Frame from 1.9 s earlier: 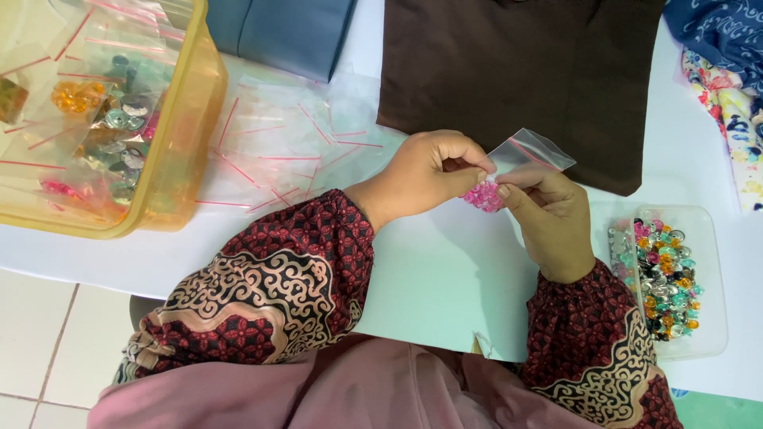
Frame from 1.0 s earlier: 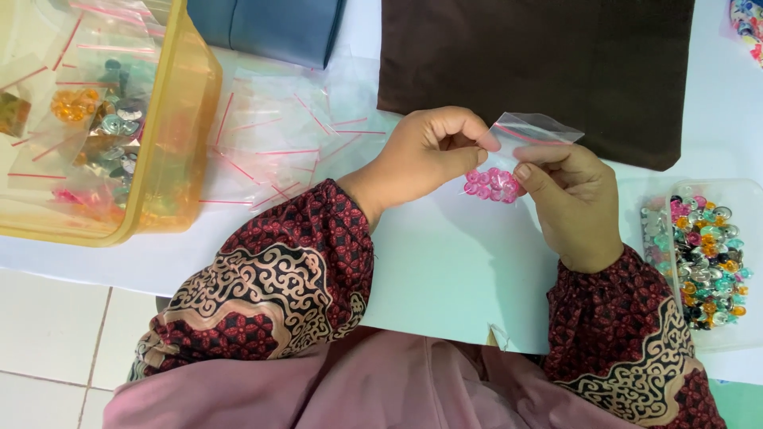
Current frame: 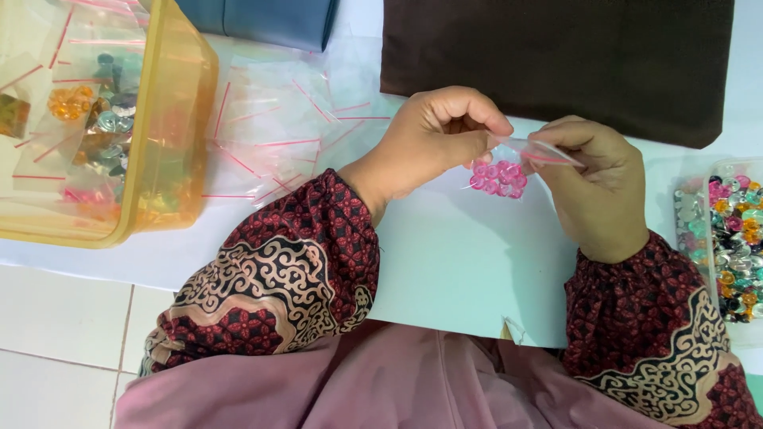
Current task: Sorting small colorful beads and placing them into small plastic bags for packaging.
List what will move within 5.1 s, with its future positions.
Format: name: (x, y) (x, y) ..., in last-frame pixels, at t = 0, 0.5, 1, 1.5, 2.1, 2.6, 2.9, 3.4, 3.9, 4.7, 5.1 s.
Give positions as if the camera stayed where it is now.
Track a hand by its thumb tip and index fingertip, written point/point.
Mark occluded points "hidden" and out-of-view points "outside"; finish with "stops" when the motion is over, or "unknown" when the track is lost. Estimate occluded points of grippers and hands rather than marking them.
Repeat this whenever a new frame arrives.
small zip bag of pink beads: (515, 163) (515, 148) (509, 147) (511, 150) (519, 157) (536, 159) (534, 157) (538, 156) (540, 171) (534, 204) (392, 265)
left hand: (489, 140)/(504, 134) (496, 139)/(500, 133) (498, 136)/(499, 132) (498, 133)/(496, 139) (490, 143)/(483, 156) (508, 183)/(513, 150) (491, 176)/(495, 182) (488, 180)/(499, 181) (483, 180)/(494, 177) (471, 214)/(482, 221) (265, 334)/(284, 316)
right hand: (535, 155)/(537, 149) (538, 150)/(544, 141) (549, 139)/(558, 134) (556, 138)/(566, 140) (558, 140)/(564, 135) (533, 176)/(531, 176) (531, 181)/(530, 177) (532, 178)/(534, 171) (532, 178)/(535, 176) (519, 212)/(518, 206) (358, 277)/(365, 284)

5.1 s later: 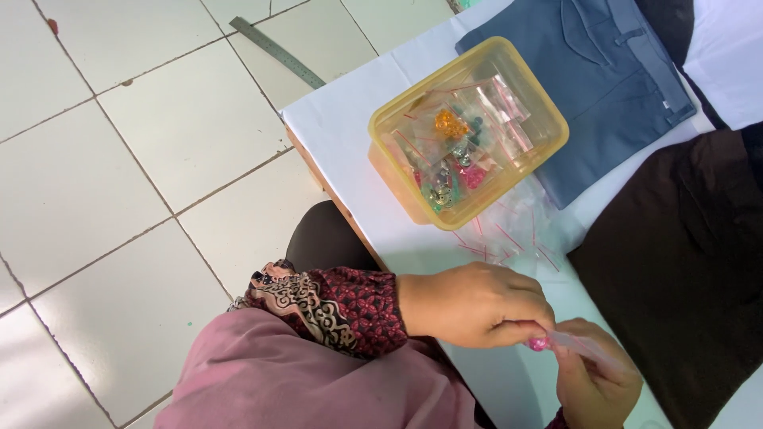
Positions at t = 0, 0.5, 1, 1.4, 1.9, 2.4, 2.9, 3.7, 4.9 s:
small zip bag of pink beads: (570, 347) (499, 176) (452, 142) (445, 148) stops
left hand: (541, 333)/(549, 332) (440, 157)/(452, 136) (439, 167)/(435, 157) (437, 256)/(444, 236) (484, 368)/(491, 355) (489, 381)/(505, 369) outside outside outside
right hand: (555, 338)/(553, 344) (506, 178)/(517, 176) (460, 183)/(459, 174) (495, 283)/(496, 265) (495, 369)/(503, 358) (537, 377)/(529, 388) outside outside outside

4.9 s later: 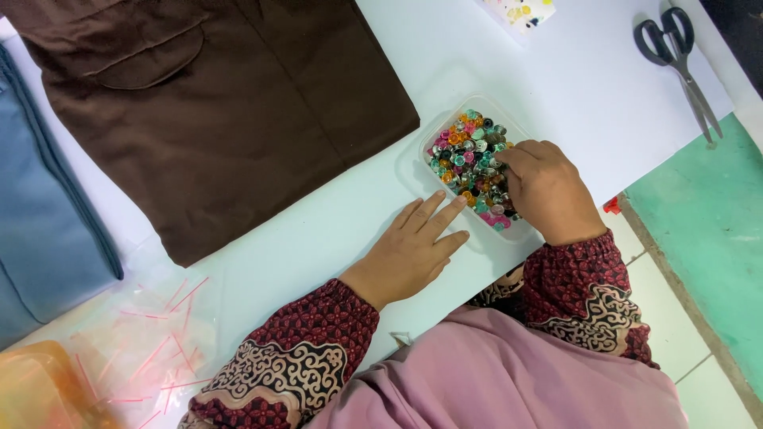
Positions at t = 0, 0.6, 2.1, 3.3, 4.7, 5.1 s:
teal bead: hidden (525, 157) hidden hidden (352, 280) (352, 280)
teal bead: hidden hidden hidden hidden (364, 231) (335, 283)
left hand: (447, 253)/(461, 235) (446, 246)/(447, 239) (342, 284)/(335, 275) (392, 272)/(392, 262) (363, 240)/(366, 236) (311, 276)/(312, 275)
right hand: (510, 169)/(500, 157) (524, 163)/(523, 153) (353, 289)/(354, 286) (505, 179)/(497, 172) (410, 235)/(400, 239) (334, 274)/(323, 277)

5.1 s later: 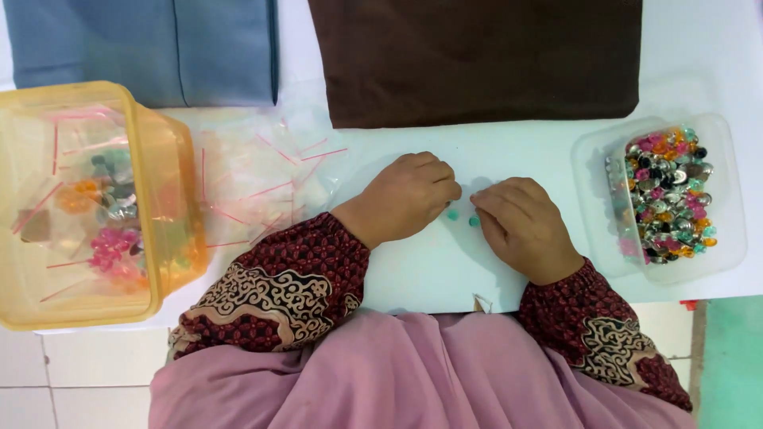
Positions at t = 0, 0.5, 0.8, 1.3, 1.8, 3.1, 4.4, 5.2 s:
left hand: (448, 194)/(452, 193) (445, 197)/(445, 196) (450, 199)/(445, 198) (458, 204)/(464, 203) (569, 206)/(579, 206) (678, 176)/(686, 192) (435, 203)/(439, 199) (452, 203)/(457, 193)
right hand: (479, 204)/(472, 200) (481, 199)/(473, 200) (488, 198)/(476, 200) (496, 211)/(488, 215) (739, 193)/(731, 187) (731, 189)/(738, 187) (496, 192)/(484, 190) (515, 214)/(508, 214)

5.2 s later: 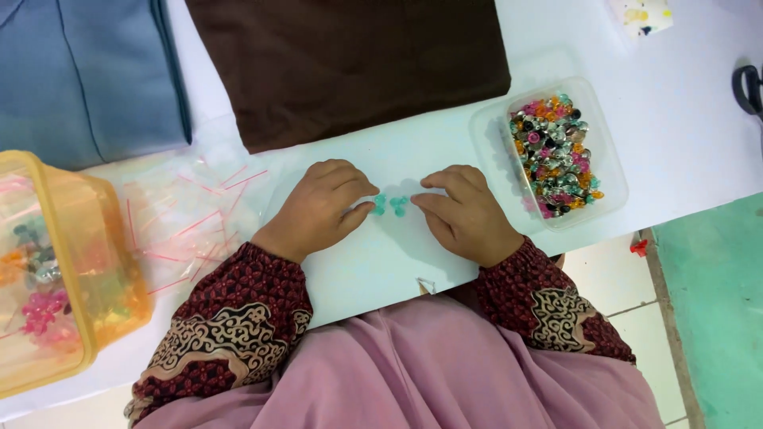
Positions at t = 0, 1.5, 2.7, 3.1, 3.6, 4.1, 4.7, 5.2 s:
teal bead: hidden (481, 224) (487, 227) (493, 228) (502, 224) (503, 231) (351, 159) (370, 188)
teal bead: hidden hidden hidden hidden hidden hidden (383, 189) (398, 174)
left hand: (372, 202)/(375, 193) (478, 252)/(478, 229) (494, 253)/(503, 248) (501, 255)/(507, 247) (503, 251)/(512, 242) (500, 258)/(512, 251) (348, 181)/(353, 177) (362, 189)/(366, 186)
right hand: (426, 199)/(420, 200) (504, 238)/(501, 234) (538, 184)/(533, 171) (549, 181)/(550, 171) (547, 188)/(546, 178) (551, 181)/(552, 174) (389, 203)/(380, 198) (397, 176)/(383, 174)

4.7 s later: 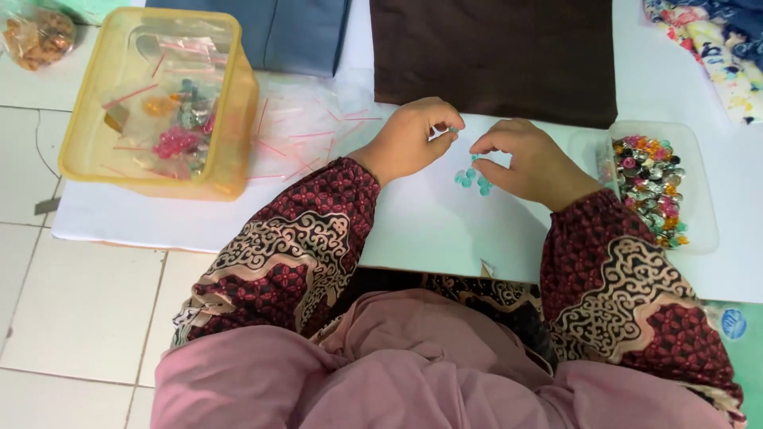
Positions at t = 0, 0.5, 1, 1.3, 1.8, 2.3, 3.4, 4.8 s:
teal bead: (453, 130) (454, 169) (456, 176) (452, 176) (453, 176) (453, 176) (453, 176) hidden
teal bead: (476, 157) (483, 164) (478, 175) (475, 175) (475, 175) (475, 175) (475, 175) hidden
left hand: (452, 136)/(460, 130) (455, 154)/(461, 151) (450, 154)/(467, 156) (441, 151)/(467, 155) (434, 150)/(461, 152) (431, 154)/(461, 154) (437, 148)/(471, 156) (604, 145)/(598, 150)
right hand: (482, 162)/(476, 155) (485, 159)/(475, 153) (490, 163)/(469, 162) (491, 160)/(471, 159) (495, 156)/(473, 153) (494, 157)/(474, 156) (500, 161)/(479, 166) (710, 227)/(680, 215)

